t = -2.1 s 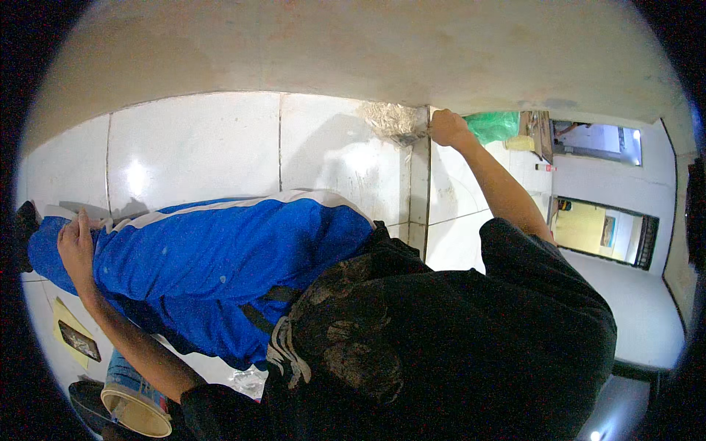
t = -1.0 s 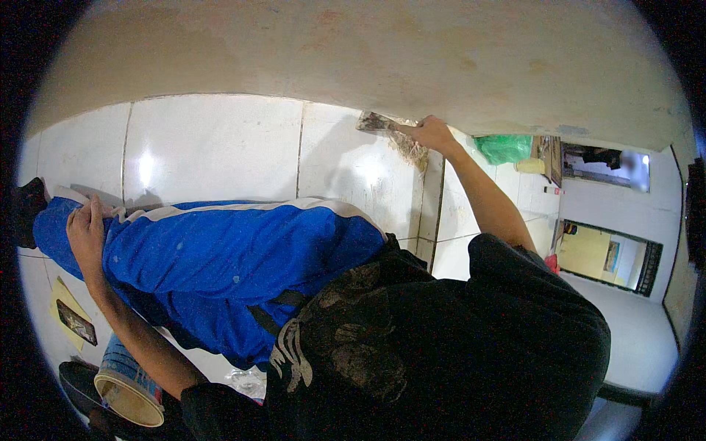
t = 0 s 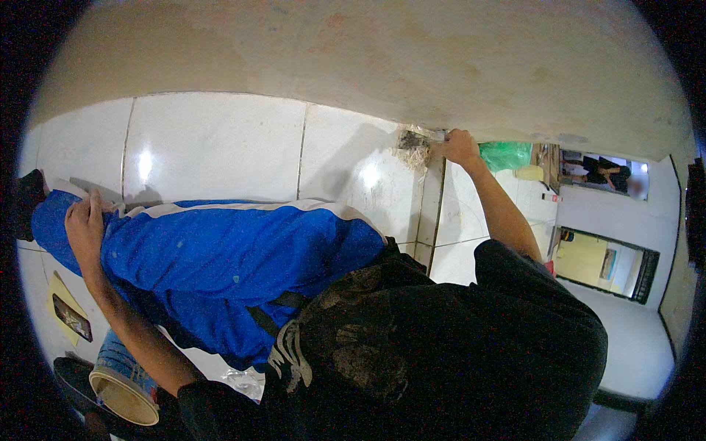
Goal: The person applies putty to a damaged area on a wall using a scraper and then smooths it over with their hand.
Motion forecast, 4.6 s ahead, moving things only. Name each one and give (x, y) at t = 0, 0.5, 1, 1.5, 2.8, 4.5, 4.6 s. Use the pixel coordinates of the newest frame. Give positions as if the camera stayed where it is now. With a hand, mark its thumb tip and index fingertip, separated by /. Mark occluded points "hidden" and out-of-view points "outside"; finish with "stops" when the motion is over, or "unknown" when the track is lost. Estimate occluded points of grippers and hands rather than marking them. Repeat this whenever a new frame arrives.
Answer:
metal putty scraper: (426, 140) (402, 144) (332, 137) (337, 142) (335, 121) (357, 142) (356, 141)
left hand: (93, 196)/(91, 207) (94, 199)/(91, 208) (92, 196)/(92, 212) (95, 189)/(95, 208) (100, 182)/(98, 198) (95, 191)/(96, 208) (94, 191)/(96, 207)
right hand: (427, 141)/(448, 145) (411, 149)/(430, 148) (347, 149)/(341, 139) (349, 159)/(341, 145) (342, 142)/(347, 137) (354, 148)/(353, 136) (362, 151)/(362, 140)

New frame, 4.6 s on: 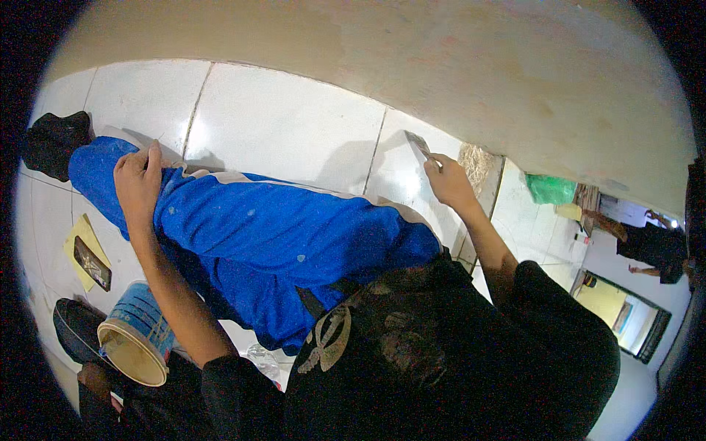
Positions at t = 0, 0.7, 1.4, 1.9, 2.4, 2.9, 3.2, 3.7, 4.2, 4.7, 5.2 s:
metal putty scraper: (425, 152) (412, 138) (384, 113) (368, 108) (351, 102) (333, 96) (390, 108) (399, 96) (299, 57) (362, 72) (400, 93)
left hand: (155, 144)/(151, 160) (153, 146)/(149, 166) (207, 131)/(197, 145) (417, 110)/(370, 75) (404, 111)/(362, 72) (345, 100)/(305, 67) (413, 114)/(362, 66) (423, 121)/(376, 58) (322, 41)/(256, 27) (394, 80)/(323, 32) (432, 111)/(368, 45)
right hand: (429, 163)/(429, 152) (425, 160)/(425, 150) (386, 149)/(392, 130) (388, 156)/(393, 135) (383, 144)/(391, 129) (342, 120)/(346, 112) (393, 128)/(392, 124) (397, 133)/(397, 118) (313, 74)/(311, 57) (369, 100)/(367, 90) (406, 122)/(402, 127)

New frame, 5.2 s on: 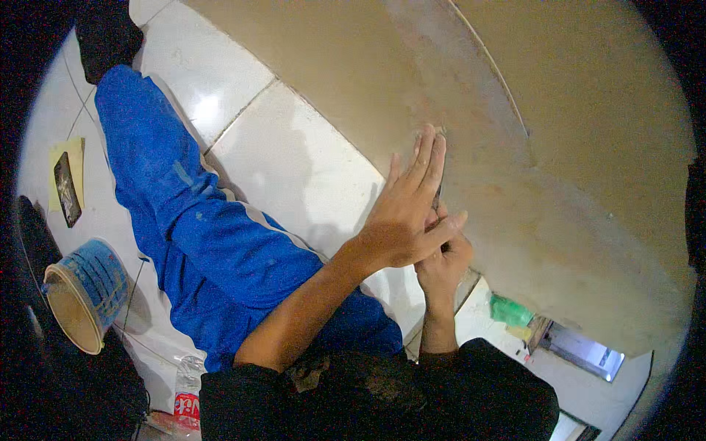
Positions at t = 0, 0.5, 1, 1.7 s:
metal putty scraper: (438, 193) (419, 169) (369, 85) (346, 68)
left hand: (459, 222)/(433, 137) (446, 188)/(410, 104) (417, 91)/(356, 13) (390, 74)/(338, 0)
right hand: (430, 221)/(422, 220) (404, 199)/(402, 191) (367, 122)/(375, 96) (332, 101)/(344, 81)

